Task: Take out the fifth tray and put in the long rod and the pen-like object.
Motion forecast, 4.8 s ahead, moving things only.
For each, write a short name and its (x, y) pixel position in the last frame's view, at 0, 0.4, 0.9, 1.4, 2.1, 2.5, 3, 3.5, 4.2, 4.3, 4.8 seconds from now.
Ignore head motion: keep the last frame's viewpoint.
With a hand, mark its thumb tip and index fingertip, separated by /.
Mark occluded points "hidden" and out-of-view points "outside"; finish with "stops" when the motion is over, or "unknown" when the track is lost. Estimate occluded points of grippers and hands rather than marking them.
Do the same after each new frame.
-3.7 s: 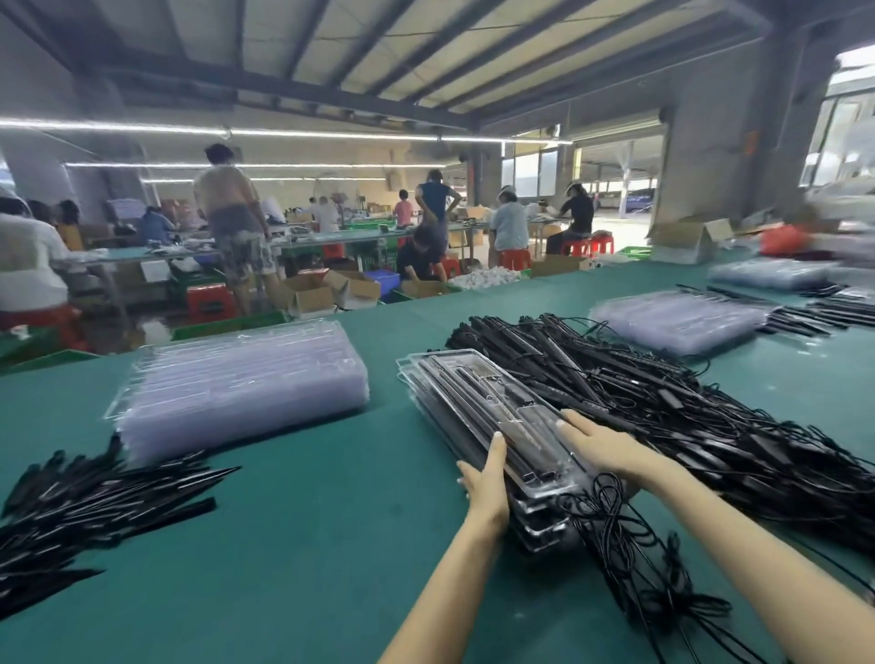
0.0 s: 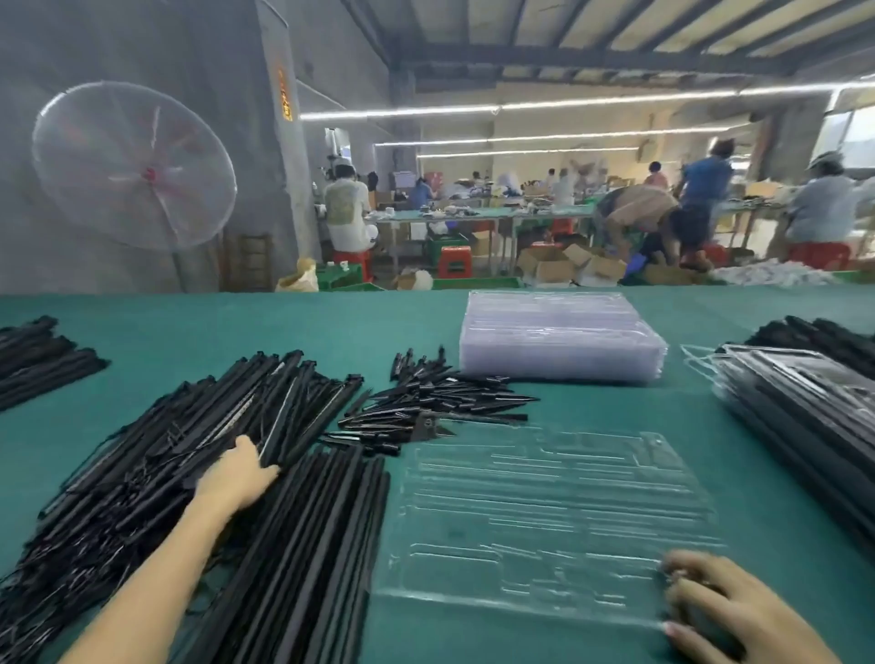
open clear plastic clamshell tray: hidden (568, 523) (579, 540) stops
black folding stand with cable: hidden (255, 436) (319, 410) (488, 489) (514, 492) (542, 494) (566, 519) (566, 476) (542, 514) stops

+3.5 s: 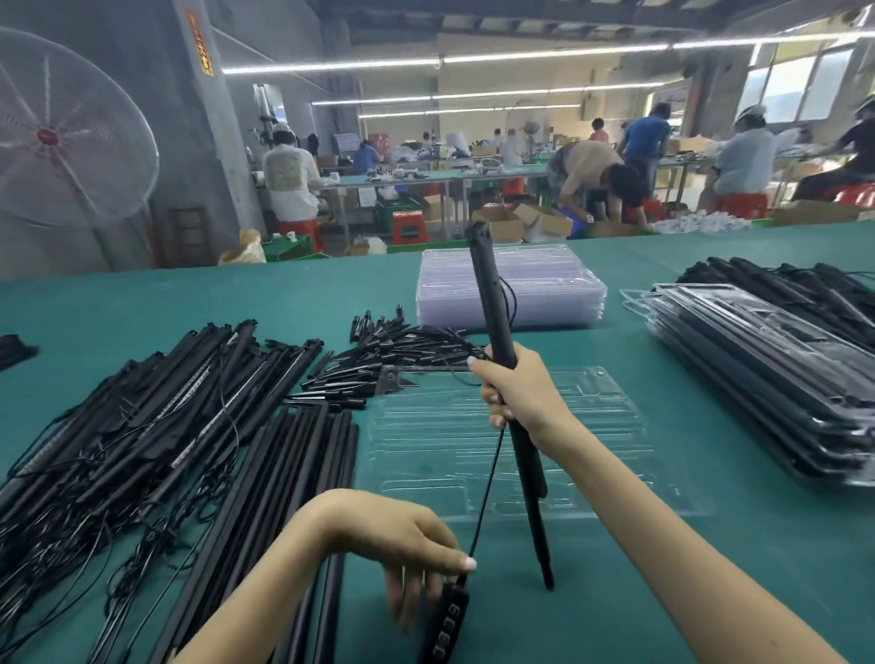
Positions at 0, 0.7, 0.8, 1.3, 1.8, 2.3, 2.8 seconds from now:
black folding stand with cable: (513, 397) (493, 432) (493, 435) (496, 432) (588, 359) (557, 376) (563, 411)
left hand: (479, 564)/(452, 582) (432, 389)/(446, 421) (426, 380)/(444, 407) (436, 357)/(452, 365) (479, 454)/(486, 457) (425, 415)/(430, 404) (390, 359)/(419, 375)
right hand: (468, 362)/(489, 365) (433, 420)/(450, 424) (432, 411)/(437, 419) (466, 375)/(426, 402) (542, 321)/(557, 311) (529, 397)/(520, 383) (521, 426)/(515, 414)

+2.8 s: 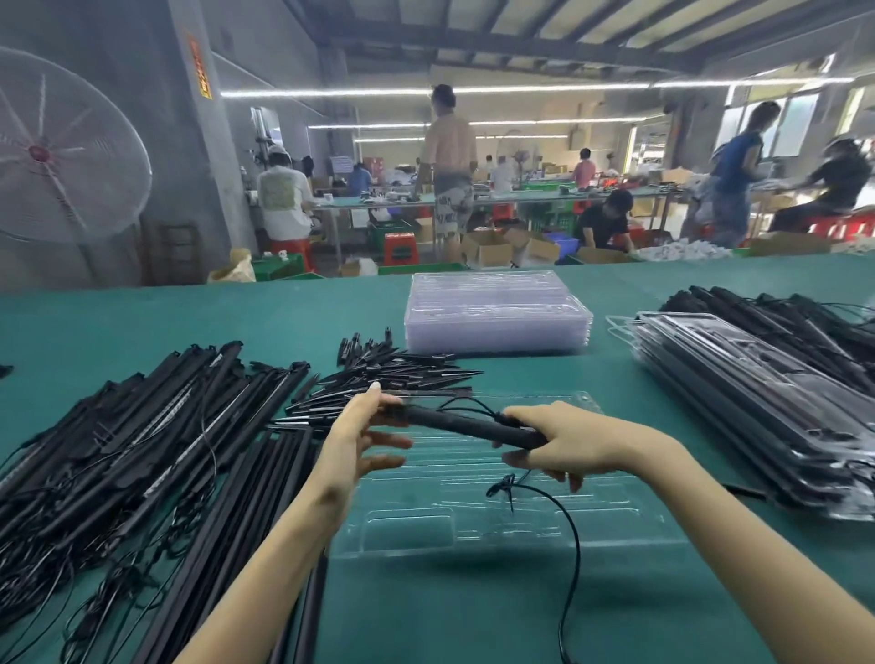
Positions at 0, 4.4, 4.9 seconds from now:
black folding stand with cable: (547, 442) (510, 633) (512, 629)
long black rod: hidden (493, 387) (523, 460)
left hand: (374, 387)/(404, 403) (581, 629)/(587, 560) outside/(583, 623)
right hand: (505, 457)/(499, 444) (531, 350)/(531, 352) (578, 431)/(578, 443)

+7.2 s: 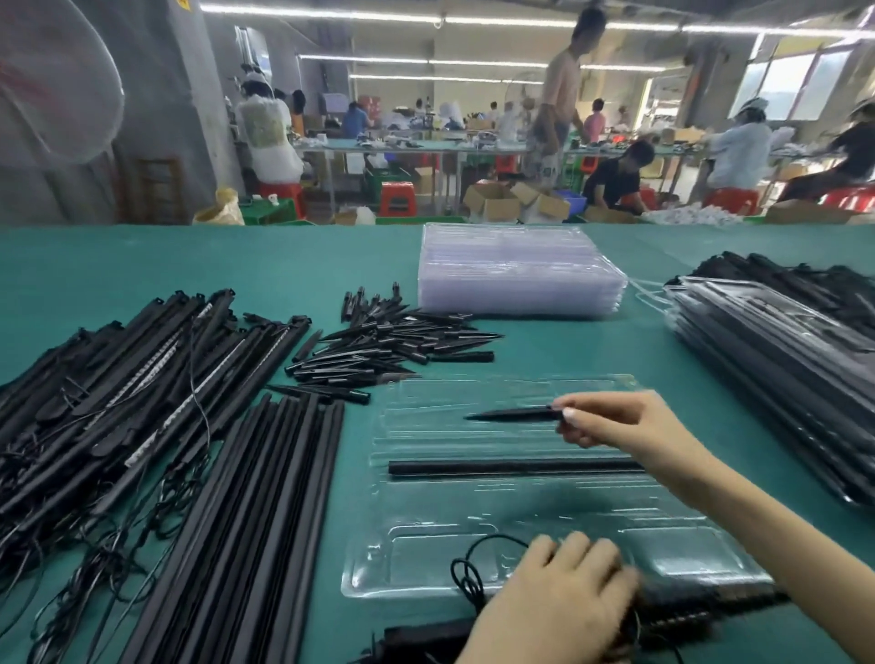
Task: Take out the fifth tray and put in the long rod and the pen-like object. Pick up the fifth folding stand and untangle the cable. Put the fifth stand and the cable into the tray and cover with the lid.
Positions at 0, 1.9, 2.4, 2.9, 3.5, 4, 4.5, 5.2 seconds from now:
black folding stand with cable: hidden hidden hidden hidden (564, 494) (552, 475) (554, 478) (548, 490)

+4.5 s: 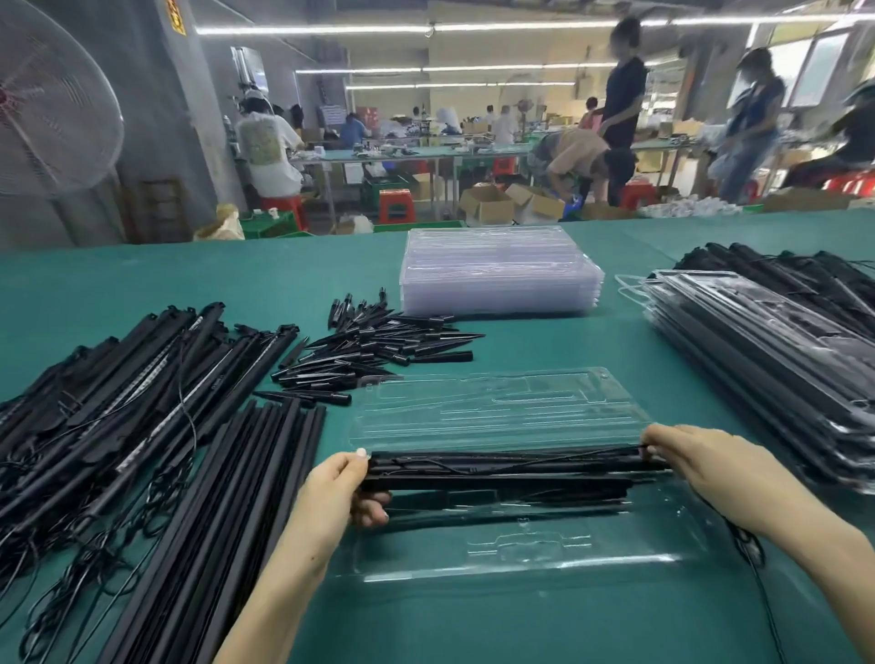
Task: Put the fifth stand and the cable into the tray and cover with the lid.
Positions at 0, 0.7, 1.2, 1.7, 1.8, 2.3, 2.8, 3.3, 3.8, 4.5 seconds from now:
black folding stand with cable: (517, 468) (511, 479) (522, 481) (522, 480) (524, 479) (520, 489) (516, 485) (518, 483) (507, 482) (499, 482)
left hand: (362, 452)/(379, 474) (412, 462)/(405, 423) (427, 483)/(443, 445) (423, 500)/(428, 490) (416, 491)/(439, 478) (417, 498)/(440, 505) (409, 497)/(444, 466) (412, 504)/(440, 485) (341, 479)/(366, 445) (392, 498)/(371, 456)
right hand: (649, 442)/(641, 448) (657, 448)/(641, 445) (647, 461)/(642, 457) (648, 443)/(651, 458) (645, 442)/(645, 460) (639, 450)/(639, 468) (633, 473)/(632, 472) (659, 440)/(644, 434) (644, 458)/(644, 464) (613, 456)/(598, 462)

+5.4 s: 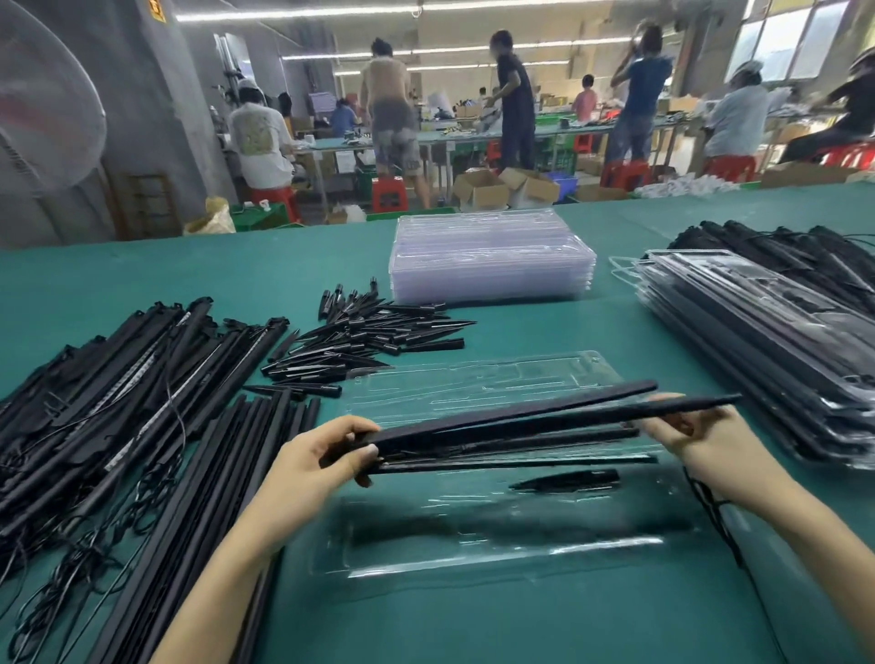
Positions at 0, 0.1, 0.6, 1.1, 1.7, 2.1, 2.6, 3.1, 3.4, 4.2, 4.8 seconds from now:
black folding stand with cable: (526, 429) (534, 428) (530, 410) (483, 413) (486, 419) (494, 471) (491, 468) (495, 459) (495, 458) (495, 456) (490, 442)
left hand: (378, 450)/(381, 442) (380, 452)/(385, 438) (374, 439)/(377, 422) (364, 429)/(366, 429) (369, 435)/(378, 428) (378, 502)/(378, 489) (349, 497)/(353, 449) (359, 436)/(375, 436) (356, 426)/(365, 425) (336, 422)/(331, 423) (329, 427)/(329, 424)
right hand: (636, 419)/(630, 430) (646, 410)/(646, 424) (734, 323)/(657, 392) (642, 402)/(622, 414) (616, 397)/(608, 395) (613, 420)/(618, 437) (608, 459)/(622, 468) (617, 433)/(619, 445) (614, 427)/(613, 437) (616, 436)/(609, 426) (639, 429)/(622, 424)

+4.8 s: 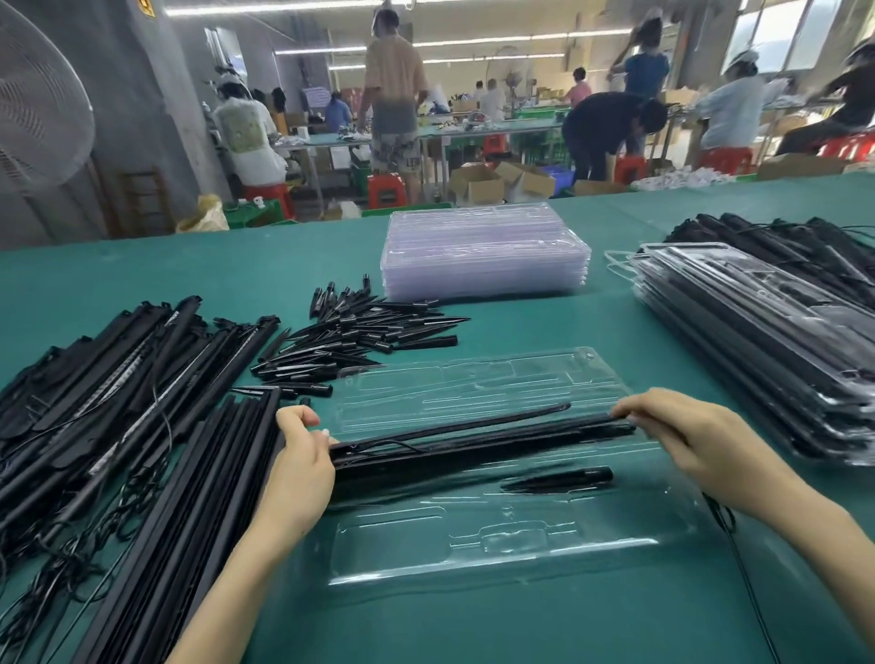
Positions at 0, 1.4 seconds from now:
black folding stand with cable: (481, 442) (507, 473)
left hand: (317, 429)/(317, 426) (396, 506)/(410, 480)
right hand: (633, 426)/(615, 422) (605, 461)/(626, 443)

